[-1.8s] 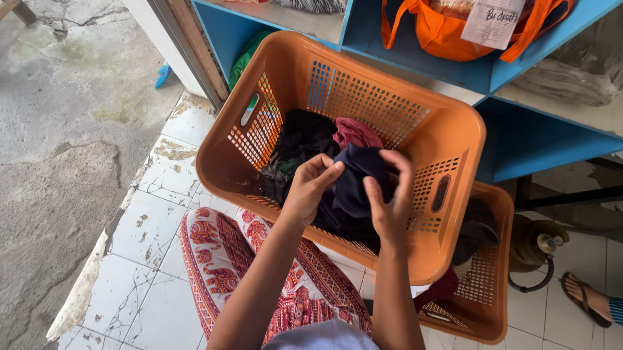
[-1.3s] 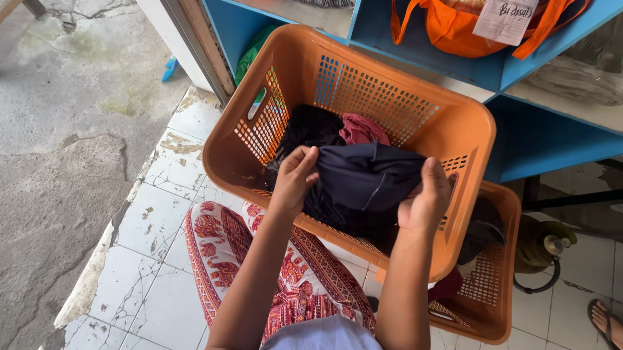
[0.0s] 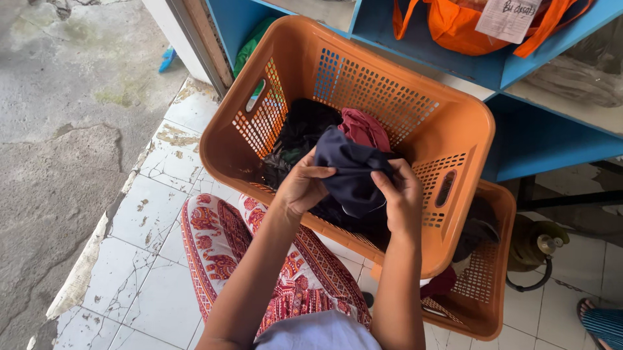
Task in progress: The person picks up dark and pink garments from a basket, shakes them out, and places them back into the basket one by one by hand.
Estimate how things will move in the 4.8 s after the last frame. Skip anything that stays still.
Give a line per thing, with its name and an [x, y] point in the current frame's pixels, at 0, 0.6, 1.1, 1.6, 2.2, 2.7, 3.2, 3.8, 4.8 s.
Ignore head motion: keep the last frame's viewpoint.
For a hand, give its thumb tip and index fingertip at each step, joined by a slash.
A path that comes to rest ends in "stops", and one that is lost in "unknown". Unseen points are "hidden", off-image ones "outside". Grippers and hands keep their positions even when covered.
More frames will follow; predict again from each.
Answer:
navy track pants with white stripe: [354, 177] [372, 178] [356, 174] [356, 182] [371, 179] [286, 133] [340, 166] [405, 137] [364, 173]
left hand: [333, 173]/[337, 140] [361, 169]/[351, 177] [325, 148]/[333, 147] [340, 149]/[339, 156] [366, 181]/[341, 135] [228, 97]/[250, 84] [290, 89]/[300, 80] [326, 164]/[317, 153] [334, 160]/[340, 137]
right hand: [373, 171]/[375, 170] [394, 161]/[401, 160] [371, 172]/[379, 164] [378, 175]/[374, 157] [414, 162]/[402, 150] [324, 213]/[339, 177] [388, 169]/[389, 152] [551, 92]/[542, 81] [394, 157]/[397, 145]

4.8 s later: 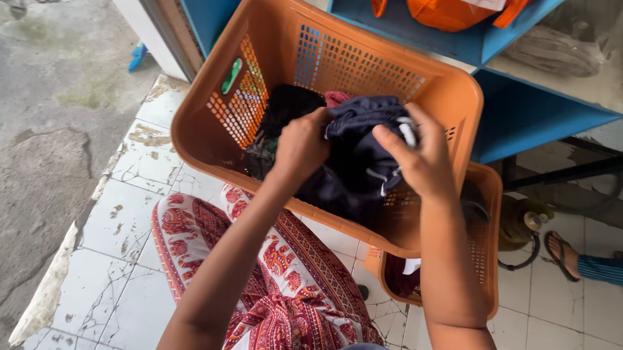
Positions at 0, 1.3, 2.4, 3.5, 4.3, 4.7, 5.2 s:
navy track pants with white stripe: [358, 151] [343, 152] [335, 143] [346, 128] [372, 144] [388, 138] [360, 153]
left hand: [327, 141]/[331, 117] [314, 129]/[319, 128] [312, 110]/[297, 108] [318, 101]/[336, 100] [298, 108]/[312, 113] [355, 154]/[325, 158] [322, 106]/[332, 115]
right hand: [389, 129]/[391, 117] [374, 144]/[392, 118] [368, 130]/[357, 127] [373, 141]/[378, 135] [455, 130]/[440, 110] [457, 123]/[437, 104] [404, 128]/[435, 106]

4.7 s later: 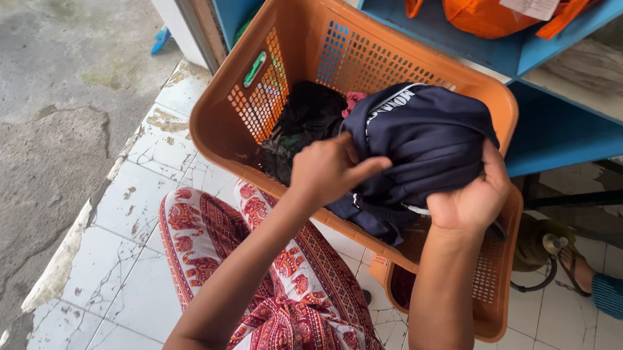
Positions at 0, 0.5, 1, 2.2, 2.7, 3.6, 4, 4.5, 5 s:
navy track pants with white stripe: [414, 151] [382, 163] [364, 166] [374, 154] [406, 147] [364, 159] [355, 156] [379, 169] [373, 164]
left hand: [377, 163]/[344, 163] [347, 110]/[357, 120] [349, 90]/[365, 107] [345, 135]/[361, 132] [321, 111]/[334, 113] [350, 116]/[366, 123] [333, 105]/[354, 116] [366, 147]/[354, 155] [357, 147]/[359, 151]
right hand: [491, 143]/[471, 120] [433, 141]/[469, 121] [376, 162]/[391, 168] [390, 139]/[410, 121] [525, 145]/[533, 142] [378, 144]/[398, 133] [386, 159]/[390, 141] [422, 165]/[408, 151] [409, 157]/[408, 143]

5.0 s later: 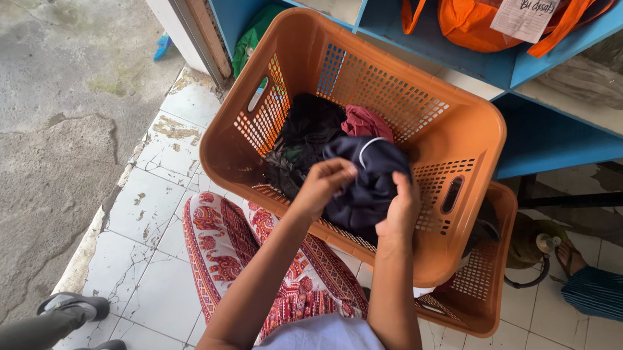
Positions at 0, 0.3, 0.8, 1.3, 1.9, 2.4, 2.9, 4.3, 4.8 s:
navy track pants with white stripe: [366, 183] [352, 178] [351, 187] [351, 186] [364, 186] [359, 178] [366, 195] [380, 185] [362, 184]
left hand: [350, 168]/[352, 171] [309, 146]/[315, 151] [328, 178]/[337, 184] [309, 143]/[303, 147] [338, 152]/[349, 155] [334, 149]/[355, 153] [360, 175]/[335, 163] [374, 180]/[351, 147] [355, 175]/[359, 152]
right hand: [398, 176]/[397, 162] [363, 182]/[374, 166] [341, 178]/[344, 172] [392, 174]/[396, 178] [394, 188]/[407, 163] [379, 178]/[390, 163] [413, 174]/[402, 168] [411, 177]/[404, 162] [396, 176]/[394, 166]

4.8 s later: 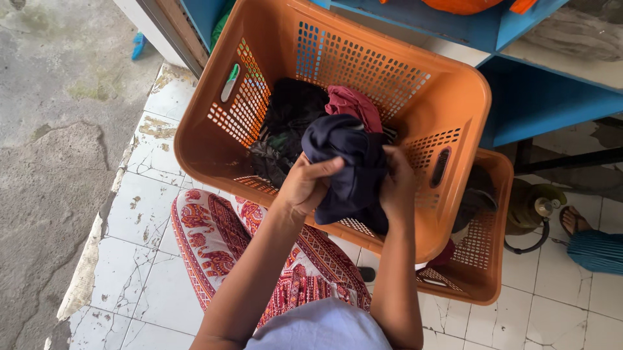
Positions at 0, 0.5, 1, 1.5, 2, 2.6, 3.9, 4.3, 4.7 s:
navy track pants with white stripe: [349, 169] [353, 163] [352, 162] [357, 160] [352, 166] [349, 167] [356, 168] [353, 153] [349, 162]
left hand: [339, 161]/[342, 136] [351, 190]/[357, 160] [352, 188]/[353, 142] [330, 161]/[315, 139] [301, 142]/[271, 118] [338, 134]/[339, 126] [323, 135]/[342, 142] [328, 99]/[345, 106] [324, 111]/[331, 118]
right hand: [383, 159]/[381, 148] [356, 170]/[358, 169] [369, 164]/[369, 154] [423, 157]/[413, 162] [403, 150]/[399, 154] [363, 170]/[378, 156] [394, 155]/[389, 142] [377, 132]/[388, 109] [381, 142]/[376, 123]

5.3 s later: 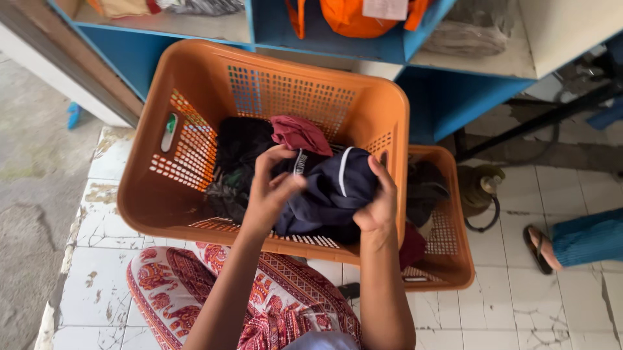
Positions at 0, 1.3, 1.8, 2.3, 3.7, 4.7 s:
navy track pants with white stripe: [329, 194] [267, 170] [305, 189] [309, 158] [341, 157] [285, 185]
left hand: [304, 184]/[291, 161] [197, 118]/[166, 83] [274, 162]/[288, 127] [305, 182]/[280, 169] [296, 158]/[265, 156] [254, 118]/[255, 152]
right hand: [376, 161]/[371, 149] [329, 203]/[333, 173] [339, 148]/[325, 133] [373, 104]/[370, 117] [370, 118]/[356, 101] [301, 190]/[314, 184]

